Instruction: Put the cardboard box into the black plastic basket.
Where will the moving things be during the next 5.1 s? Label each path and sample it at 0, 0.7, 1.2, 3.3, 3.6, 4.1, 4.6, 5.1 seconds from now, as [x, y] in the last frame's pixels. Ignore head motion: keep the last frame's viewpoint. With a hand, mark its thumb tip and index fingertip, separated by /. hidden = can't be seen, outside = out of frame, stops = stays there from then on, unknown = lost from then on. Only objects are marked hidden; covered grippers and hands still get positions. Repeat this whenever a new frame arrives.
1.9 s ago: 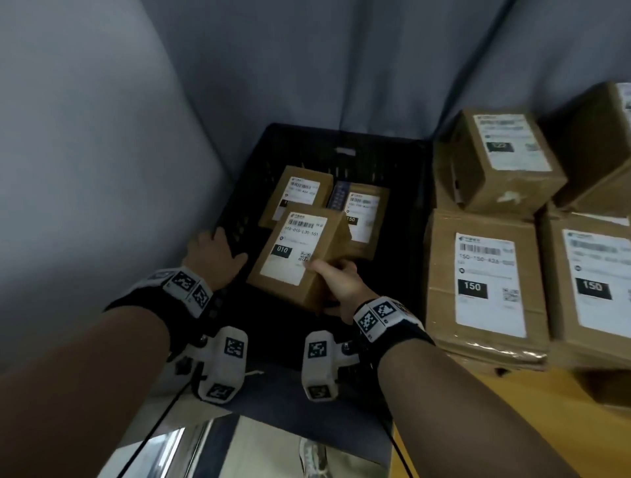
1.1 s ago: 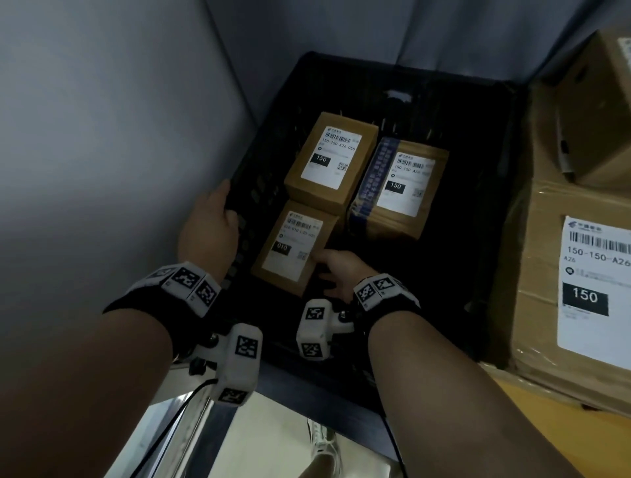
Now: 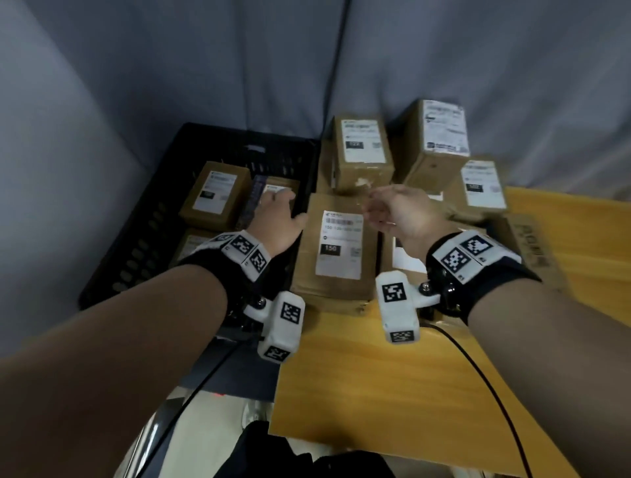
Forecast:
wide cardboard box labeled 150: [338, 250] [344, 253] [369, 257] [238, 270] [240, 276] stops
cardboard box labeled 150: [404, 254] [404, 254] [404, 254] [404, 254] [404, 254] [404, 254] [404, 254] [430, 260]
left hand: [305, 213]/[291, 194] [316, 245]/[299, 259] [351, 256]/[320, 242] [190, 244]/[189, 243] [192, 239]/[192, 240] [248, 202]/[250, 204] [394, 208]/[387, 207] [440, 257]/[424, 267]
right hand: [375, 193]/[368, 194] [374, 242]/[373, 243] [383, 252]/[373, 242] [250, 262]/[254, 265] [242, 249]/[242, 255] [301, 210]/[296, 212] [467, 216]/[458, 215] [465, 260]/[461, 266]

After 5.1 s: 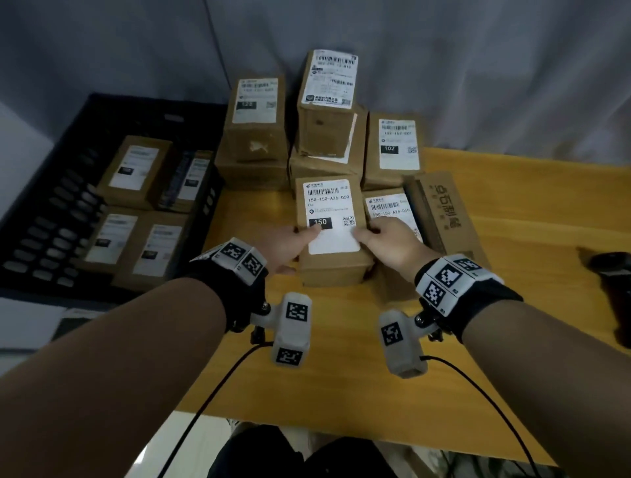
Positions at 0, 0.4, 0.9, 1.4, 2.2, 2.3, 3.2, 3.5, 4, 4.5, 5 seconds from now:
cardboard box labeled 150: [331, 228] [288, 206] [148, 139] [113, 177] [101, 206] [99, 207] [76, 205] stops
cardboard box labeled 122: [256, 116] [256, 116] [256, 116] [256, 116] [256, 116] [256, 116] [256, 116] [256, 109] [261, 113] [252, 108] [115, 139]
left hand: [321, 222]/[316, 235] [271, 220]/[263, 201] [75, 153]/[79, 115] [90, 237]/[43, 139] [106, 226]/[74, 189] [105, 228]/[76, 191] [196, 132]/[189, 106] [265, 117]/[248, 95] [295, 128]/[254, 99] [247, 114]/[222, 109] [110, 143]/[77, 138]
right hand: [351, 225]/[356, 232] [309, 210]/[327, 216] [146, 156]/[175, 146] [98, 162]/[136, 162] [145, 195]/[167, 186] [149, 199]/[171, 190] [227, 118]/[221, 122] [326, 104]/[314, 92] [352, 116]/[343, 113] [297, 148]/[287, 145] [166, 151]/[180, 147]

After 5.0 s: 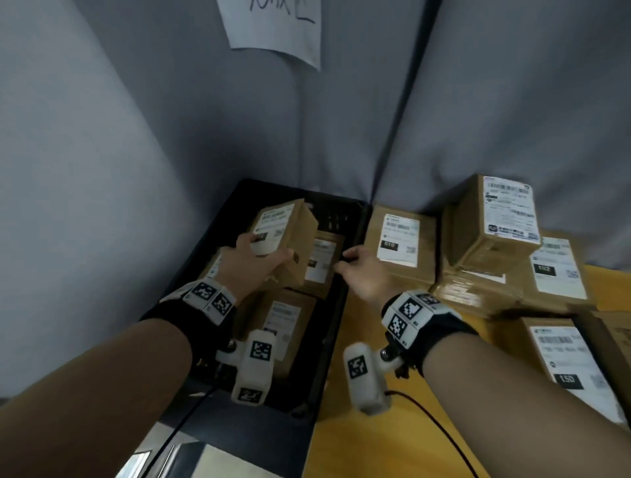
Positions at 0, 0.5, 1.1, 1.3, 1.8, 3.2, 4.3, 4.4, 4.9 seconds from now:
cardboard box labeled 122: [284, 237] [266, 236] [264, 226] [263, 224] [253, 220] stops
flat cardboard box labeled 010: [400, 246] [400, 246] [400, 246] [400, 246] [400, 246] [403, 250] [427, 260] [425, 258] [407, 259]
left hand: [294, 249]/[255, 234] [272, 248]/[241, 227] [257, 242]/[247, 224] [273, 254]/[269, 237] [284, 243]/[273, 230] [387, 261]/[365, 261] [402, 284]/[389, 279] [402, 293]/[386, 284] [375, 283]/[359, 281]
right hand: [336, 258]/[342, 252] [326, 259]/[332, 251] [306, 260]/[305, 257] [312, 250]/[311, 247] [328, 234]/[325, 232] [438, 302]/[442, 284] [453, 293]/[463, 285] [458, 288]/[458, 288] [431, 292]/[424, 294]

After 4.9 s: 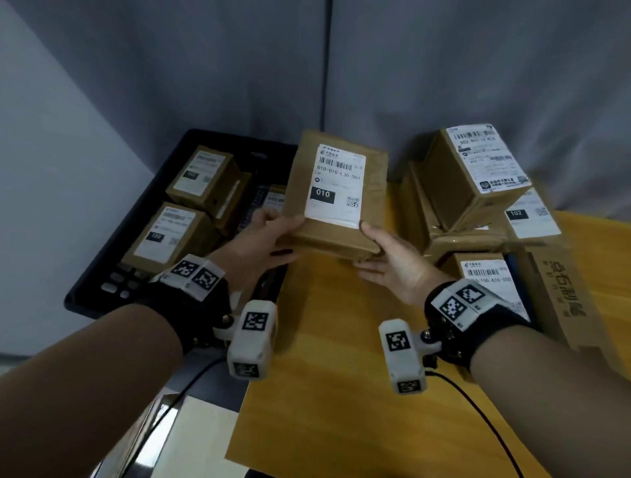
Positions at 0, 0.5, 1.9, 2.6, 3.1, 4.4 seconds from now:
flat cardboard box labeled 010: [335, 194] [231, 188] [262, 195] stops
narrow cardboard box with large white label: [475, 175] [475, 175] [475, 175] [475, 175] [475, 175] [388, 171]
left hand: [301, 219]/[289, 219] [200, 194]/[195, 200] [246, 221]/[262, 201] [265, 226]/[274, 204] [301, 192]/[304, 173] [374, 183]/[338, 170]
right hand: [358, 226]/[358, 232] [280, 225]/[294, 216] [282, 226]/[302, 193] [277, 228]/[296, 193] [328, 187]/[332, 176] [388, 201]/[434, 160]

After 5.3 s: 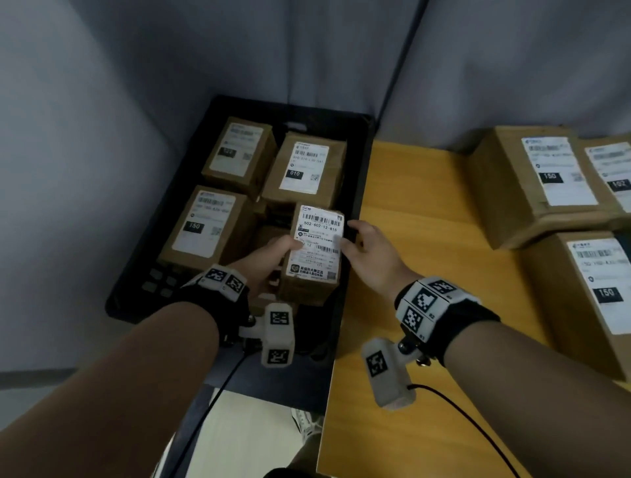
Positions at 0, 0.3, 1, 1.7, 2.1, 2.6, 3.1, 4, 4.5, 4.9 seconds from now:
narrow cardboard box with large white label: [314, 251] [291, 235] [263, 233] [257, 234] stops
long printed cardboard box with blue tape: outside outside outside outside outside outside outside [292, 248] [309, 276] [314, 275]
left hand: [303, 244]/[303, 254] [285, 224]/[277, 230] [276, 256]/[273, 207] [420, 216]/[403, 182] [594, 263]/[558, 238] [626, 271]/[589, 250] outside [276, 227]/[267, 240] [321, 274]/[299, 247] [320, 272]/[297, 261]
right hand: [338, 236]/[348, 219] [339, 242]/[341, 216] [332, 236]/[338, 213] [498, 249]/[489, 234] outside outside outside [378, 252]/[379, 224] [378, 270]/[380, 247] [385, 282]/[384, 261]

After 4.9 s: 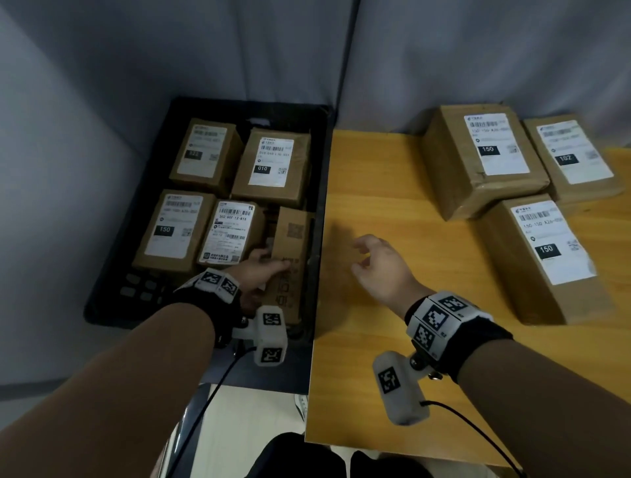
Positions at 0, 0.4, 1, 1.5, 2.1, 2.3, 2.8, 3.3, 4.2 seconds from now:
narrow cardboard box with large white label: [231, 234] [231, 234] [232, 228] [221, 219] stops
long printed cardboard box with blue tape: [290, 264] [267, 264] [268, 251] [257, 232] [256, 245] [259, 247] [226, 147] [181, 142] [204, 135]
left hand: [291, 259]/[270, 252] [265, 259]/[253, 275] [237, 277]/[242, 226] [248, 220]/[243, 230] [243, 224]/[242, 224] [256, 237]/[248, 218] [225, 166]/[214, 173] [221, 184]/[191, 155] [375, 151]/[352, 132]
right hand: [351, 261]/[350, 242] [286, 238]/[294, 221] [250, 234]/[296, 194] [266, 202]/[303, 181] [280, 226]/[293, 213] [287, 228]/[298, 220] [246, 152]/[268, 155] [251, 171]/[243, 171] [418, 159]/[409, 158]

